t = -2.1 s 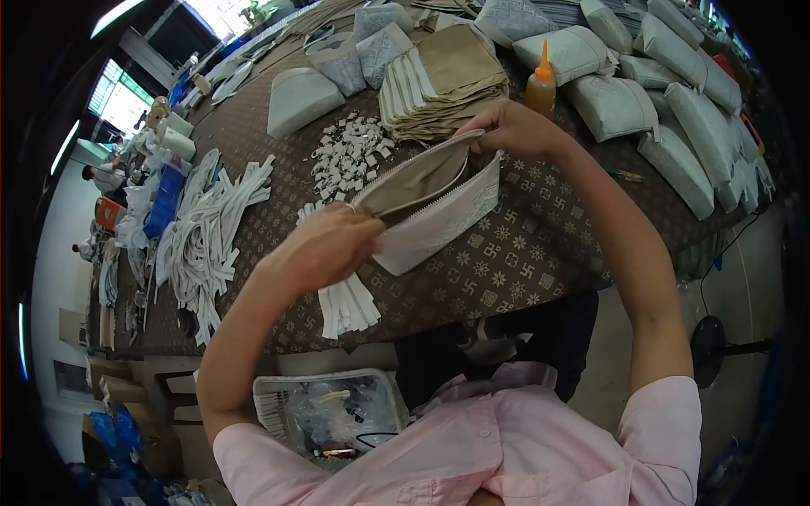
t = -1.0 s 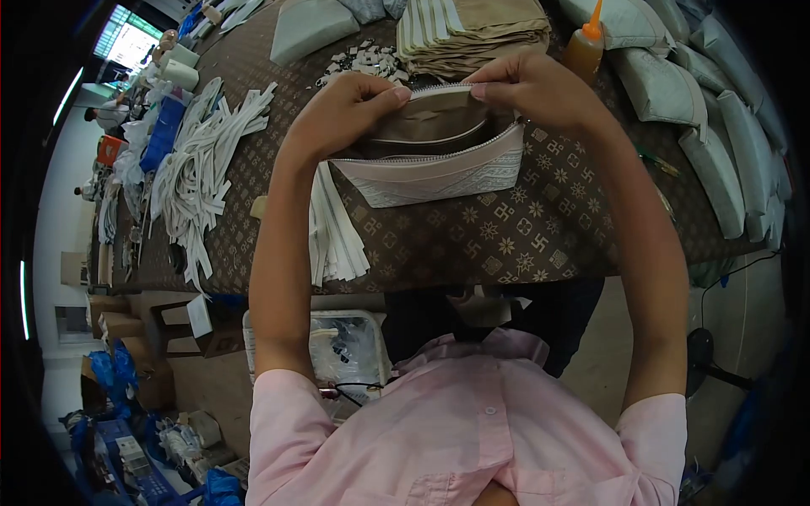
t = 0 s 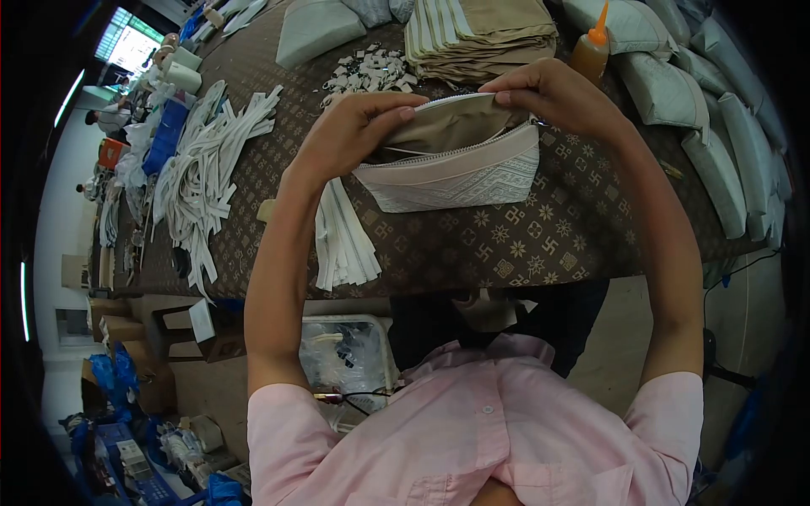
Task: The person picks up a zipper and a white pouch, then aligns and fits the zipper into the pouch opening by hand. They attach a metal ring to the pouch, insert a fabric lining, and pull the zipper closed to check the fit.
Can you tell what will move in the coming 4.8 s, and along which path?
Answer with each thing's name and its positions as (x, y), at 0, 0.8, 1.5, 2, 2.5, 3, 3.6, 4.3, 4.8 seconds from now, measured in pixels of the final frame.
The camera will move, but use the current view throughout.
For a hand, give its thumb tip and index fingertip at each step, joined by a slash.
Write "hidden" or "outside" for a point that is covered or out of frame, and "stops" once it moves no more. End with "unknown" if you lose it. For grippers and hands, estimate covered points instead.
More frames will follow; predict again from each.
white zippered pouch with tan lining: (451, 156) (447, 154) (454, 156) (457, 160) (463, 165) (460, 167) (450, 180) (451, 185) (443, 201)
left hand: (411, 112)/(420, 101) (399, 117)/(403, 113) (423, 112)/(421, 111) (452, 109)/(445, 105) (474, 112)/(464, 112) (441, 109)/(434, 113) (459, 116)/(441, 121) (457, 127)/(445, 122) (419, 152)/(416, 142)
right hand: (497, 97)/(481, 88) (497, 101)/(484, 95) (503, 98)/(485, 89) (505, 105)/(491, 98) (512, 114)/(497, 104) (514, 111)/(497, 102) (477, 113)/(477, 110) (468, 115)/(474, 104) (497, 129)/(502, 113)

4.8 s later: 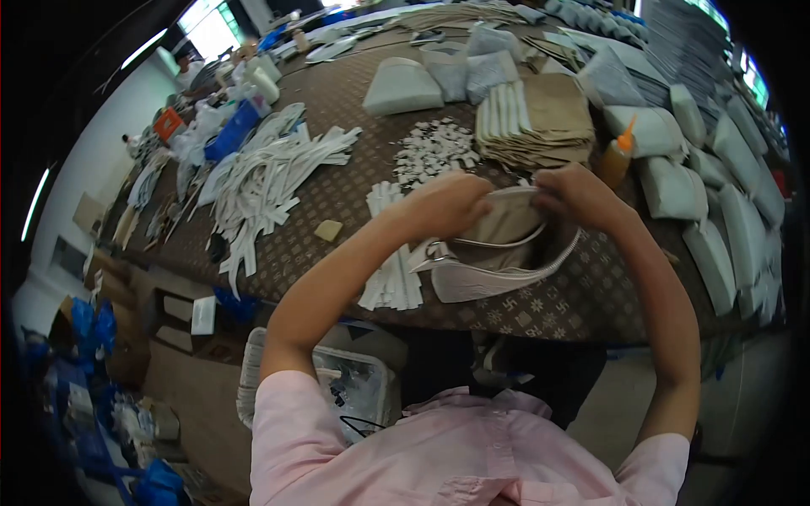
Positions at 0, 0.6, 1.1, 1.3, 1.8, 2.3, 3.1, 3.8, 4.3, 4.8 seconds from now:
white zippered pouch with tan lining: (496, 247) (548, 224) (569, 226) (565, 228) (556, 234) (555, 235) (552, 241) (558, 239) (559, 237) (565, 239)
left hand: (490, 207)/(486, 201) (518, 218)/(517, 234) (558, 162)/(549, 160) (565, 153)/(552, 147) (565, 176)/(554, 184) (562, 178)/(555, 186) (555, 178)/(554, 183) (549, 184)/(538, 184) (534, 189)/(525, 186) (570, 188)/(559, 191)
right hand: (542, 203)/(547, 193) (583, 232)/(587, 203) (594, 250)/(596, 242) (597, 254)/(597, 247) (580, 207)/(586, 195) (586, 196)/(585, 189) (558, 210)/(559, 208) (563, 200)/(566, 197) (564, 200)/(567, 190) (613, 216)/(609, 197)

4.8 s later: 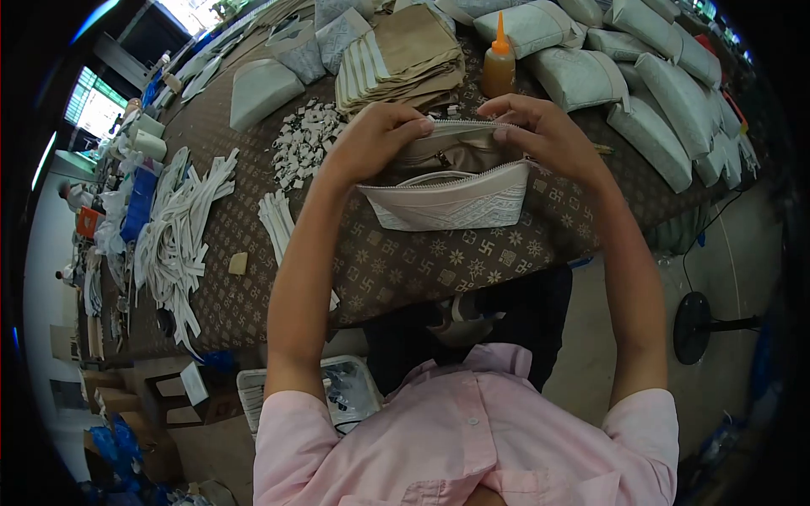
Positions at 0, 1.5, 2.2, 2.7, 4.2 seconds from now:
left hand: (429, 122)/(422, 130) (432, 134)/(439, 125) (441, 138)/(450, 123) (453, 135)/(454, 126) (448, 136)/(451, 128)
right hand: (497, 131)/(485, 112) (491, 133)/(474, 125) (490, 130)/(475, 125) (477, 130)/(474, 123) (515, 136)/(486, 110)

